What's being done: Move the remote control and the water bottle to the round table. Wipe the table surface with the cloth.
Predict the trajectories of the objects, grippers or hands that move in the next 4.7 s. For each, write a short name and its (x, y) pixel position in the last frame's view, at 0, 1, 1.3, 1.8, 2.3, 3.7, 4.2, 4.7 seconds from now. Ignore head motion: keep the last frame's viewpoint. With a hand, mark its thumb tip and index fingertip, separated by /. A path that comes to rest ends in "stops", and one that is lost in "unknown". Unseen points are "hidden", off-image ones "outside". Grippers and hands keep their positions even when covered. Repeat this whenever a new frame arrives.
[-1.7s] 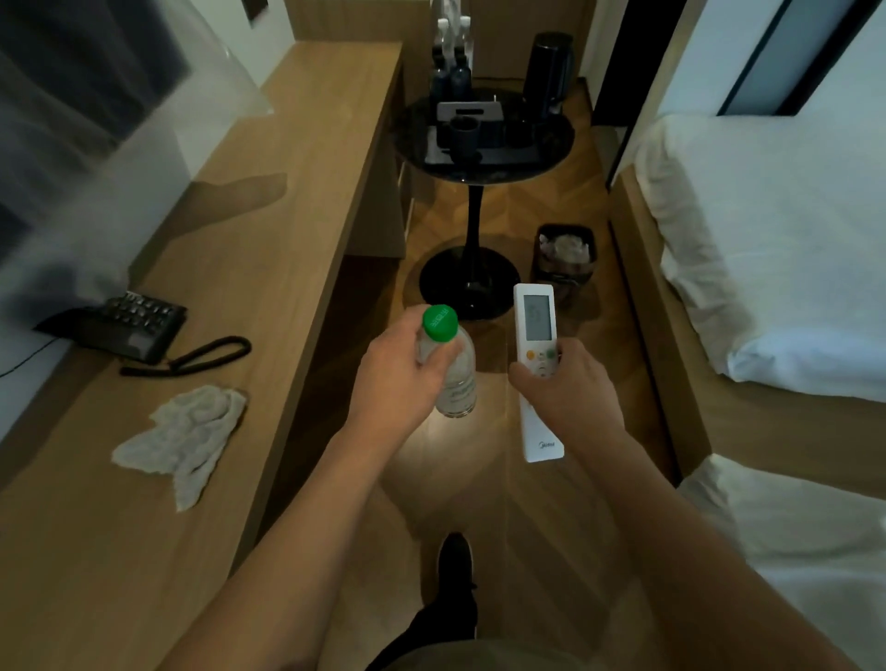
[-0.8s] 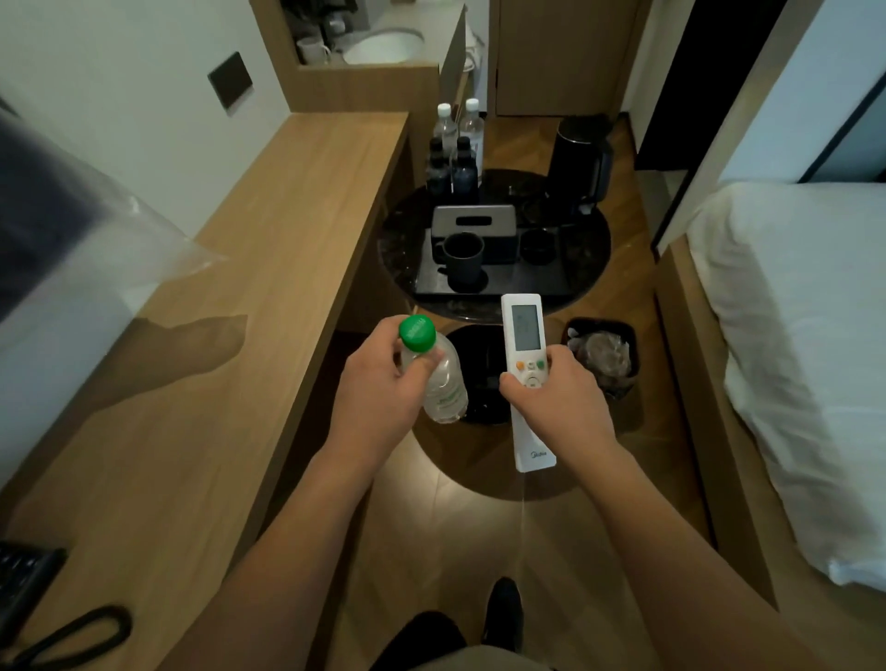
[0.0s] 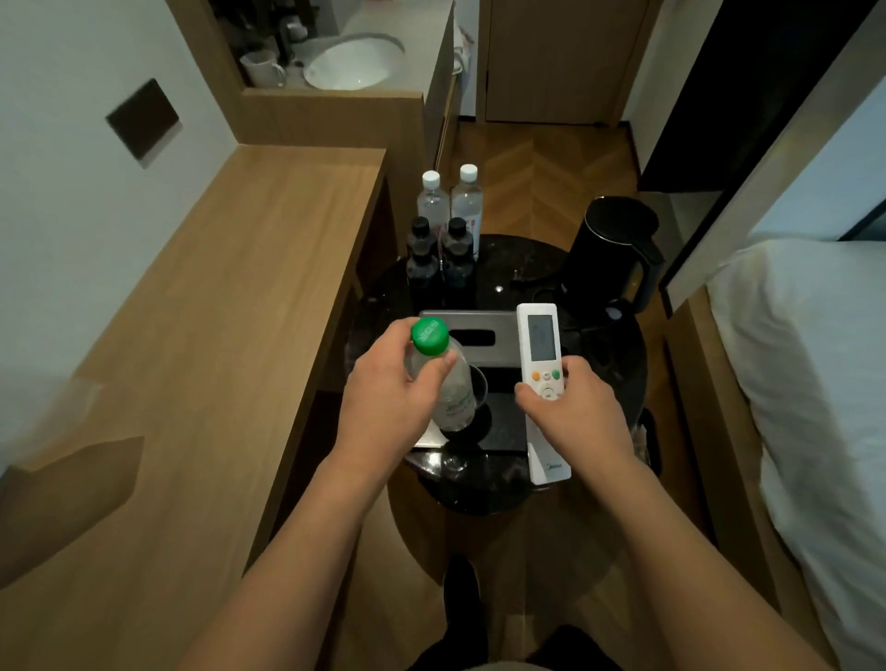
clear water bottle with green cap: (444, 379) (511, 205) (507, 225) (503, 223) (501, 221) (498, 225) (498, 225) hidden
white remote control: (544, 392) (567, 299) (556, 301) (541, 295) (532, 305) (527, 303) (527, 303) hidden
left hand: (454, 352)/(438, 328) (526, 172)/(508, 164) (516, 198)/(503, 194) (509, 200)/(494, 184) (506, 199)/(492, 181) (457, 226)/(446, 208) (387, 305)/(362, 290) (189, 584)/(134, 586)
right hand: (518, 385)/(551, 367) (546, 291)/(560, 291) (539, 299)/(551, 297) (530, 304)/(534, 287) (526, 315)/(520, 297) (513, 266)/(519, 236) (457, 302)/(450, 269) (268, 495)/(232, 450)

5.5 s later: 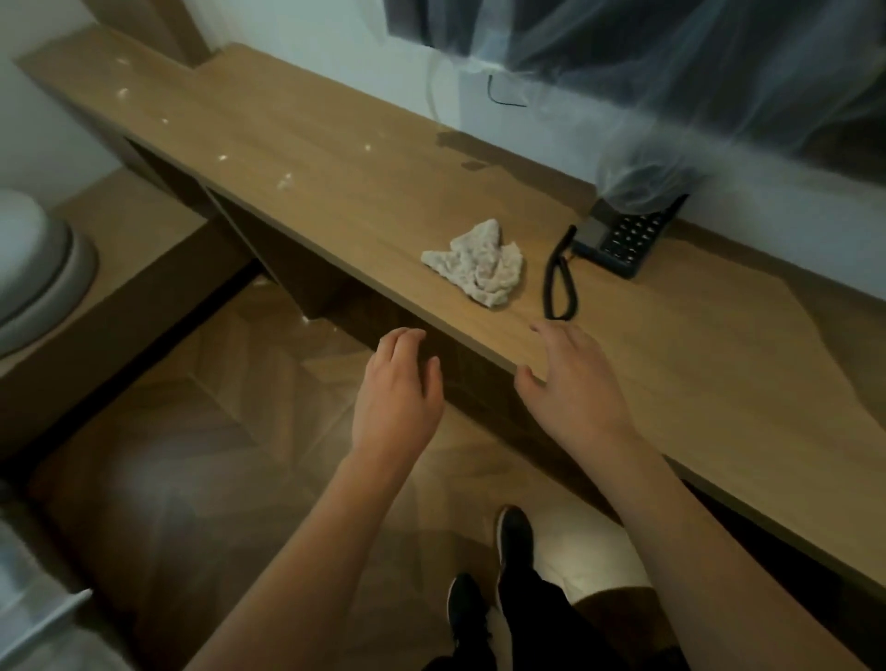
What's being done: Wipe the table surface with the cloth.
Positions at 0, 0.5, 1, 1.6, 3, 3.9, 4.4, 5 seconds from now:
light gray cloth: (479, 264) (479, 264) (476, 280) (258, 200) (12, 115) outside outside (23, 52)
left hand: (438, 356)/(426, 326) (422, 240)/(414, 228) (443, 262)/(437, 261) (211, 215)/(209, 218) outside outside outside (39, 55)/(46, 64)
right hand: (519, 360)/(533, 311) (478, 224)/(479, 204) (472, 250)/(474, 245) (289, 161)/(285, 159) (39, 68)/(40, 70) outside outside (56, 53)/(76, 43)

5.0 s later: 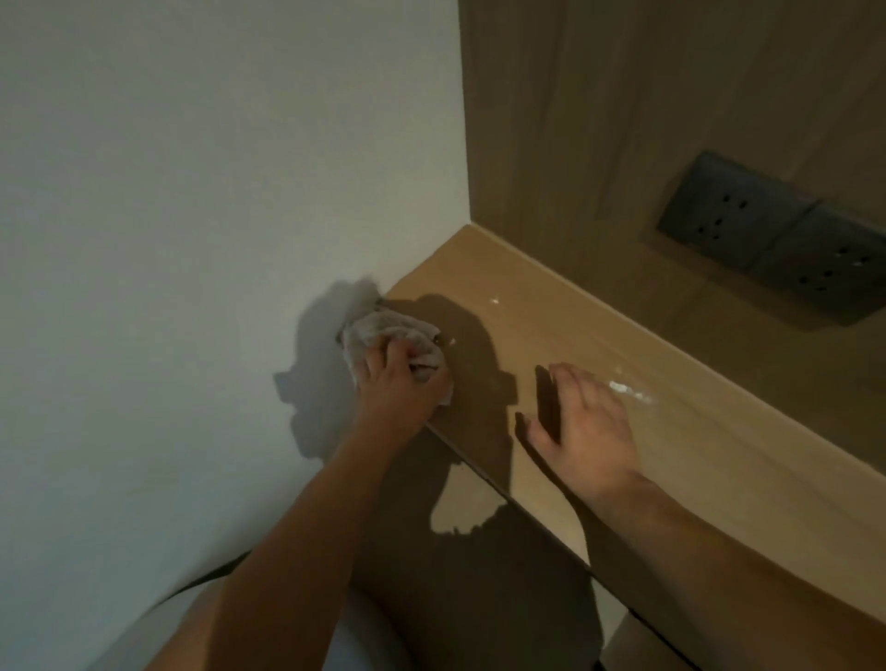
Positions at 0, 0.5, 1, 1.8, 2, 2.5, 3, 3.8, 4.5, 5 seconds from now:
light gray cloth: (395, 351) (395, 348) (452, 386) (483, 379) (418, 323) (518, 367) (487, 284) (488, 274) (494, 272) (574, 336)
left hand: (446, 373)/(421, 357) (429, 339)/(403, 312) (470, 363)/(468, 330) (498, 355)/(483, 329) (441, 300)/(417, 282) (542, 341)/(516, 329) (520, 270)/(500, 264) (512, 260)/(499, 248) (517, 252)/(504, 241) (609, 346)/(618, 329)
right hand: (525, 410)/(551, 360) (545, 419)/(561, 389) (555, 414)/(566, 385) (686, 410)/(702, 401) stops

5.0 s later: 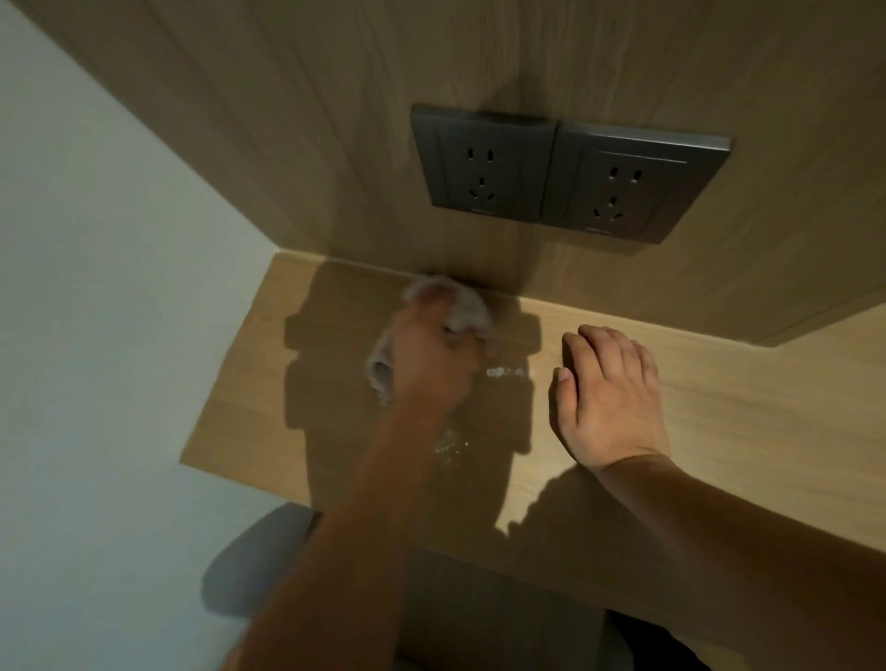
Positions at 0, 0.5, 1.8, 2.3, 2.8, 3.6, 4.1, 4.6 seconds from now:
light gray cloth: (426, 336) (321, 373) (529, 396) (460, 340) (411, 423) (515, 462) (662, 454) (512, 348)
left hand: (464, 333)/(468, 306) (357, 364)/(333, 326) (557, 406)/(547, 352) (501, 320)/(454, 294) (442, 418)/(414, 376) (541, 447)/(480, 400) (727, 466)/(655, 400) (553, 333)/(508, 302)
right hand: (567, 369)/(576, 339) (565, 368)/(574, 339) (694, 387)/(686, 355) (696, 385)/(685, 354) (692, 387)/(683, 355) (784, 402)/(774, 367) (792, 398)/(782, 365) (797, 397)/(778, 363)

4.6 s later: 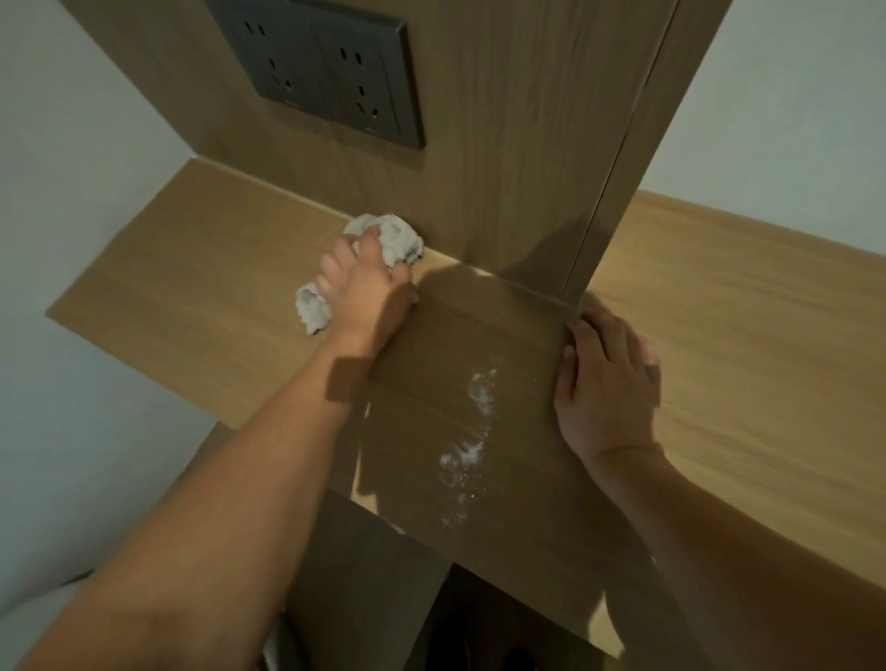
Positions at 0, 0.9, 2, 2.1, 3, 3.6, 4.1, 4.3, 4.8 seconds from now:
light gray cloth: (360, 271) (318, 345) (383, 360) (424, 382) (524, 347) (418, 447) (672, 604) (465, 455) (724, 556)
left hand: (396, 262)/(368, 231) (351, 345)/(333, 299) (421, 347)/(383, 311) (462, 371)/(428, 331) (568, 340)/(542, 300) (464, 451)/(422, 400) (749, 609)/(657, 520) (506, 437)/(450, 401) (809, 587)/(750, 501)
right hand: (576, 348)/(580, 322) (581, 346)/(587, 317) (715, 380)/(719, 355) (714, 383)/(719, 358) (723, 375)/(722, 356) (720, 380)/(720, 352) (855, 427)/(855, 394) stops

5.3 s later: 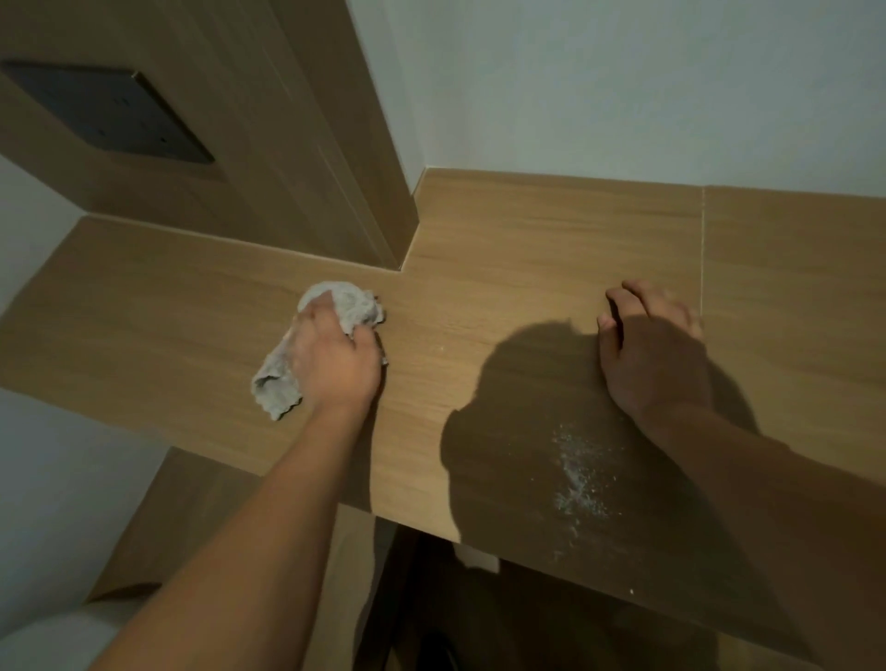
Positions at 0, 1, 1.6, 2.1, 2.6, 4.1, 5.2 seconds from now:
light gray cloth: (321, 346) (413, 318) (438, 298) (498, 212) (446, 292) (444, 450) (611, 440)
left hand: (358, 324)/(326, 300) (457, 311)/(427, 276) (477, 282)/(439, 247) (536, 197)/(500, 176) (484, 281)/(455, 258) (480, 426)/(436, 384) (665, 437)/(608, 384)
right hand: (611, 316)/(618, 293) (612, 315)/(620, 297) (695, 314)/(706, 296) (697, 313)/(708, 291) (701, 308)/(709, 280) (791, 338)/(786, 306) (800, 346)/(787, 317)

